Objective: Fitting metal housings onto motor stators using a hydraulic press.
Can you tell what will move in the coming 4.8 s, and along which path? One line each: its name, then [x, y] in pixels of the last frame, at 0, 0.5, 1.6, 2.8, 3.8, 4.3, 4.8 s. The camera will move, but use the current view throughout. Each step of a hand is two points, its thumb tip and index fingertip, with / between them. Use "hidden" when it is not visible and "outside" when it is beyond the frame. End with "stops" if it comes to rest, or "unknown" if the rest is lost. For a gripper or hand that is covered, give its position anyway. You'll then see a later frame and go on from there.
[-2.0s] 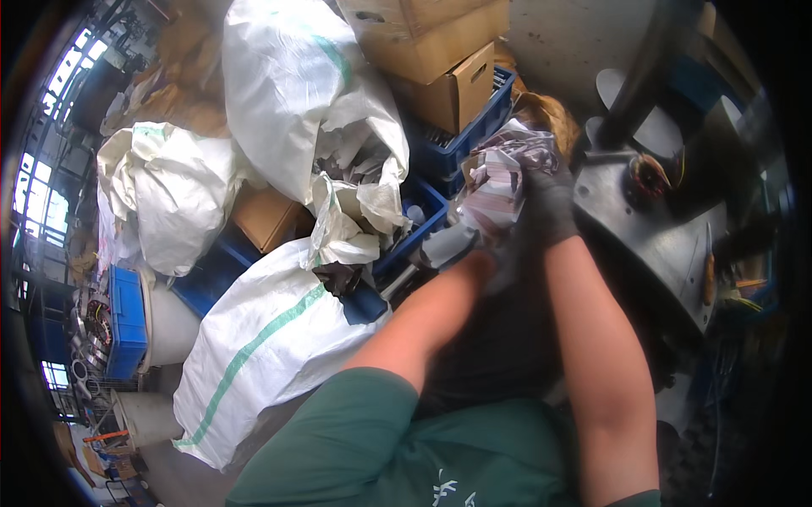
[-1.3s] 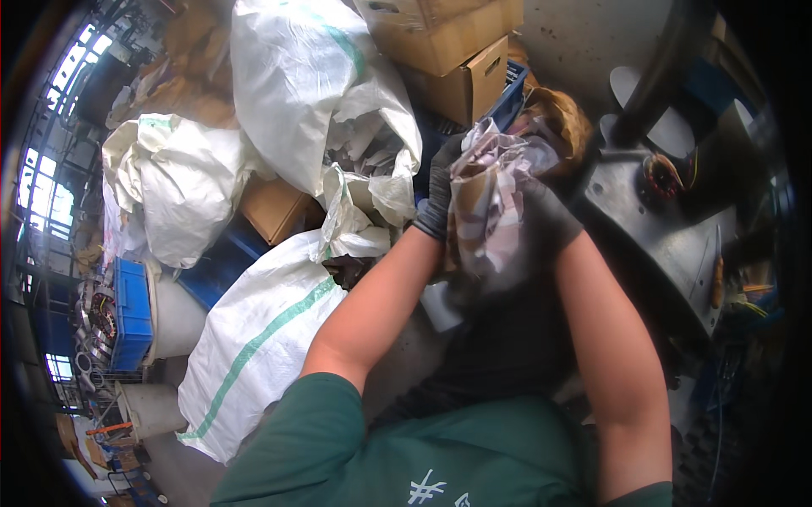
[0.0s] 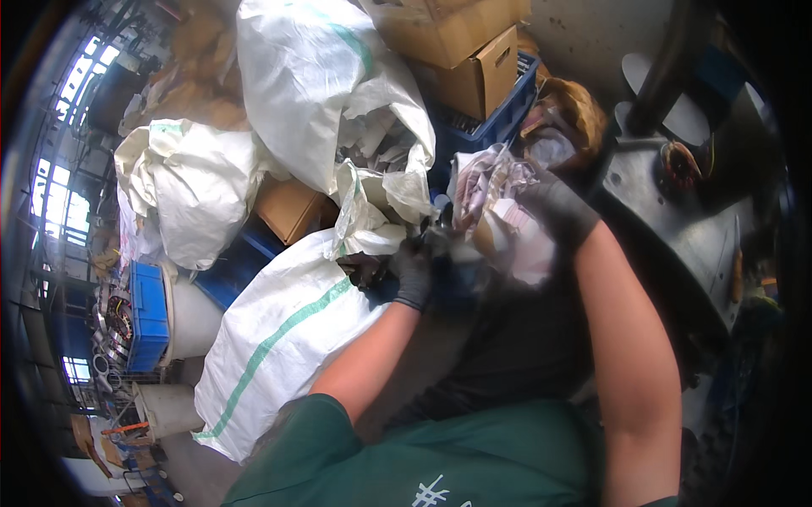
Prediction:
bundle of crumpled wrapping paper: [497, 209] [516, 175] [525, 159] [522, 155] [526, 155] [529, 150] [520, 158]
small crumpled paper piece: hidden hidden hidden [395, 267] [396, 277] [392, 311] [378, 315]
left hand: [434, 246]/[429, 238] [448, 237]/[449, 224] [456, 272]/[452, 260] [385, 276]/[390, 260] [390, 244]/[381, 235] [397, 286]/[390, 286] [381, 280]/[378, 276]
right hand: [502, 192]/[492, 160] [496, 168]/[504, 136] [533, 151]/[548, 128] [533, 140]/[541, 123] [538, 143]/[546, 124] [538, 145]/[550, 127] [528, 150]/[537, 127]

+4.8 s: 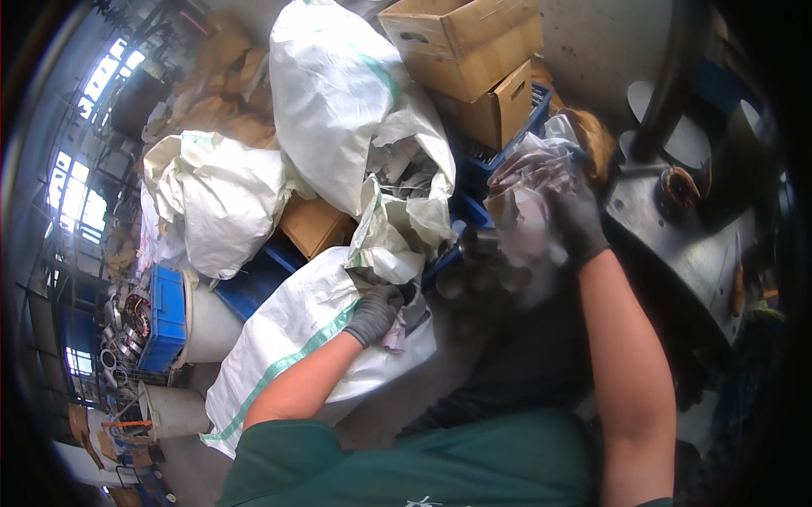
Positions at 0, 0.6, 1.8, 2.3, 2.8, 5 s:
bundle of crumpled wrapping paper: [533, 188] [519, 214] [400, 174] [420, 175] hidden hidden
left hand: [400, 299]/[396, 296] [434, 308]/[432, 298] [378, 166]/[374, 156] [430, 169]/[425, 158] [343, 106]/[348, 97] [649, 163]/[632, 116]
right hand: [540, 181]/[549, 159] [521, 207]/[520, 175] [460, 189]/[465, 163] [454, 219]/[455, 206] [442, 225]/[440, 218] unknown

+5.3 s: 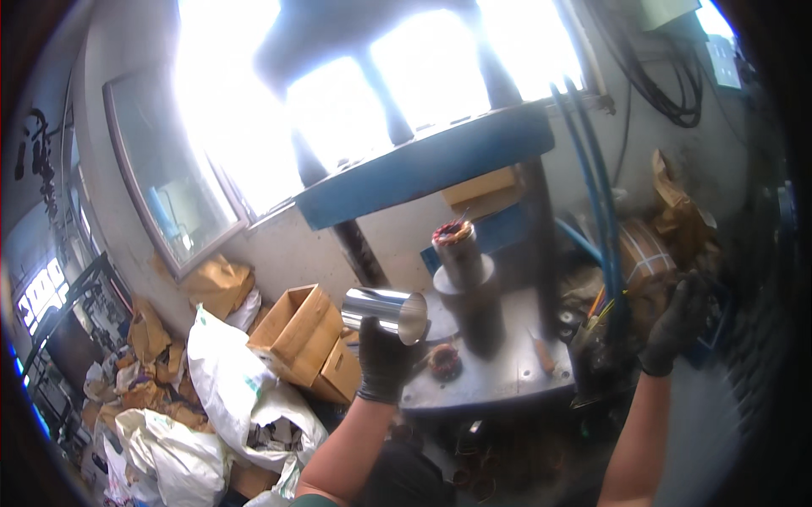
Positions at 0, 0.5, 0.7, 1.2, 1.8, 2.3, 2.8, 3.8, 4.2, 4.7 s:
shiny cylindrical metal housing: [384, 314] [390, 223] [409, 208] [439, 190] [432, 204] [440, 204] [447, 207] [456, 207] stops
blue press lever with ball knob: hidden hidden hidden hidden hidden [649, 361] [631, 386] [641, 414] stops
left hand: [377, 320]/[390, 299] [392, 219]/[388, 214] [412, 201]/[406, 197] [451, 191]/[429, 176] [445, 205]/[420, 193] [455, 210]/[430, 199] [461, 225]/[435, 215] [487, 246]/[455, 230] stops
right hand: [685, 282]/[690, 269] [680, 289]/[680, 282] [683, 291]/[683, 285] [681, 291]/[691, 273] [682, 296]/[692, 281] [688, 327]/[694, 311] [662, 429]/[651, 406] [644, 478]/[659, 478] stops

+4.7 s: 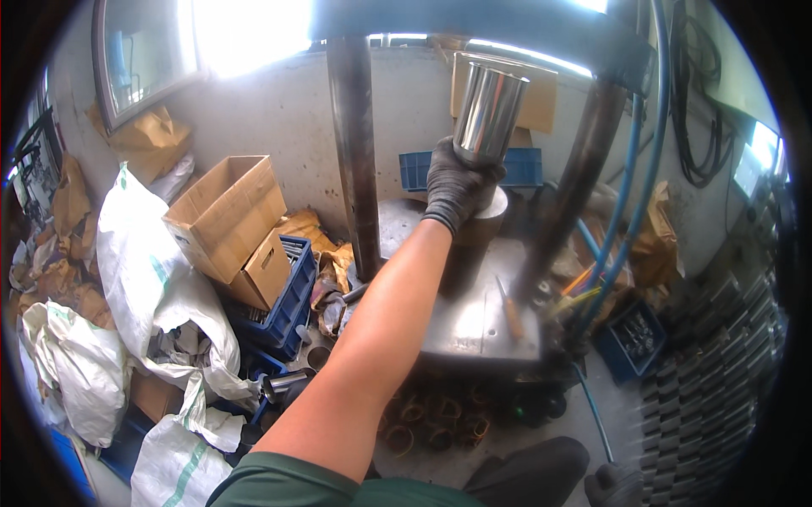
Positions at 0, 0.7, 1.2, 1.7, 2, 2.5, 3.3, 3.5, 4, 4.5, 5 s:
shiny cylindrical metal housing: [488, 117] [485, 116] [483, 118] [471, 121] [475, 125] [476, 126] [473, 137] [473, 143] [476, 147] [478, 155] [476, 159]
blue press lever with ball knob: [594, 414] [593, 413] [591, 412] [591, 411] [617, 375] [597, 412] [590, 414] [591, 415] [594, 415] [598, 411] [600, 409]
left hand: [506, 174]/[465, 140] [500, 170]/[467, 144] [501, 171]/[477, 149] [491, 170]/[459, 140] [491, 174]/[460, 136] [491, 175]/[457, 132] [487, 153]/[463, 147] [483, 161]/[461, 150] [491, 163]/[466, 142] [496, 166]/[468, 145] [496, 168]/[478, 155]
right hand: [590, 478]/[603, 484] [590, 476]/[602, 482] [586, 479]/[598, 485] [592, 484]/[591, 475] [667, 364]/[665, 357] [600, 476]/[601, 467] [581, 482]/[594, 488] [581, 483]/[595, 489] [586, 482]/[597, 485] [600, 478]/[598, 467] [605, 478]/[599, 472]

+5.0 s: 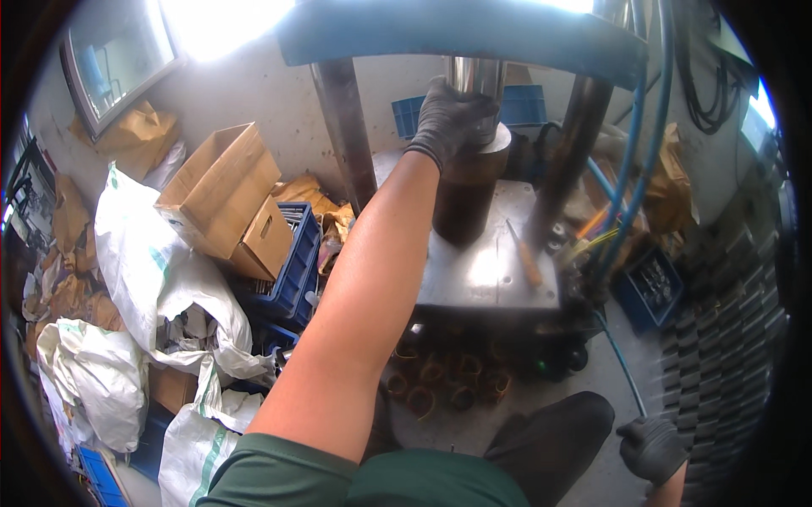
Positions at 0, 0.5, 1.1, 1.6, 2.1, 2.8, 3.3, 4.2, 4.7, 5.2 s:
shiny cylindrical metal housing: [475, 95] [475, 98] [474, 98] [471, 95] [432, 256] [489, 255] [455, 265] [452, 263] [450, 262] [459, 275]
motor stator with copper windings and leads: [412, 246] [412, 246] [412, 246] [412, 246] [412, 246] [412, 246] [386, 263] [378, 267] stops
dull steel support sleeve: hidden hidden hidden hidden hidden hidden hidden [532, 289] [491, 107] [477, 109]
blue press lever with ball knob: [623, 363] [622, 359] [626, 351] [650, 288] [644, 324] [645, 358] stops
left hand: [498, 103]/[476, 91] [496, 109]/[468, 95] [498, 112]/[467, 93] [489, 105]/[467, 81] [440, 266]/[437, 232] [472, 252]/[469, 236] [399, 269]/[393, 261] [463, 264]/[463, 240] [454, 238]/[437, 214] [458, 229]/[457, 224]
right hand: [630, 439]/[625, 432] [634, 432]/[629, 424] [656, 410]/[653, 398] [711, 226]/[701, 195] [690, 317]/[697, 294] [473, 304]/[509, 256] [464, 297]/[490, 257] [547, 315]/[562, 266] [478, 134]/[513, 102] [502, 228]/[506, 221]

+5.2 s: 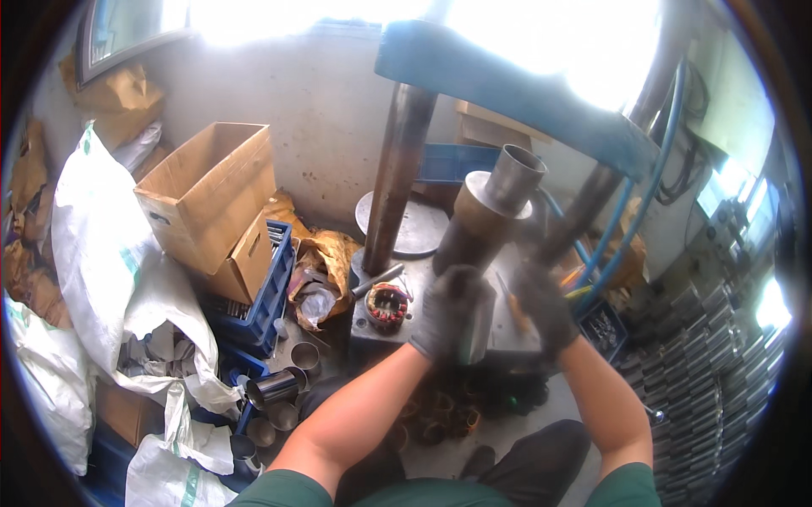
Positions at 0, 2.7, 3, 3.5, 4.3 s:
motor stator with copper windings and leads: [387, 307] [382, 306] [382, 304] [487, 330] [497, 345]
left hand: [473, 278]/[471, 274] [385, 294]/[365, 269] [400, 325]/[385, 282] [490, 339]/[481, 310] [493, 337]/[487, 320]
right hand: [512, 282]/[513, 275] [531, 375]/[527, 367] [488, 373]/[483, 363] [519, 323]/[486, 316] [513, 341]/[492, 326]

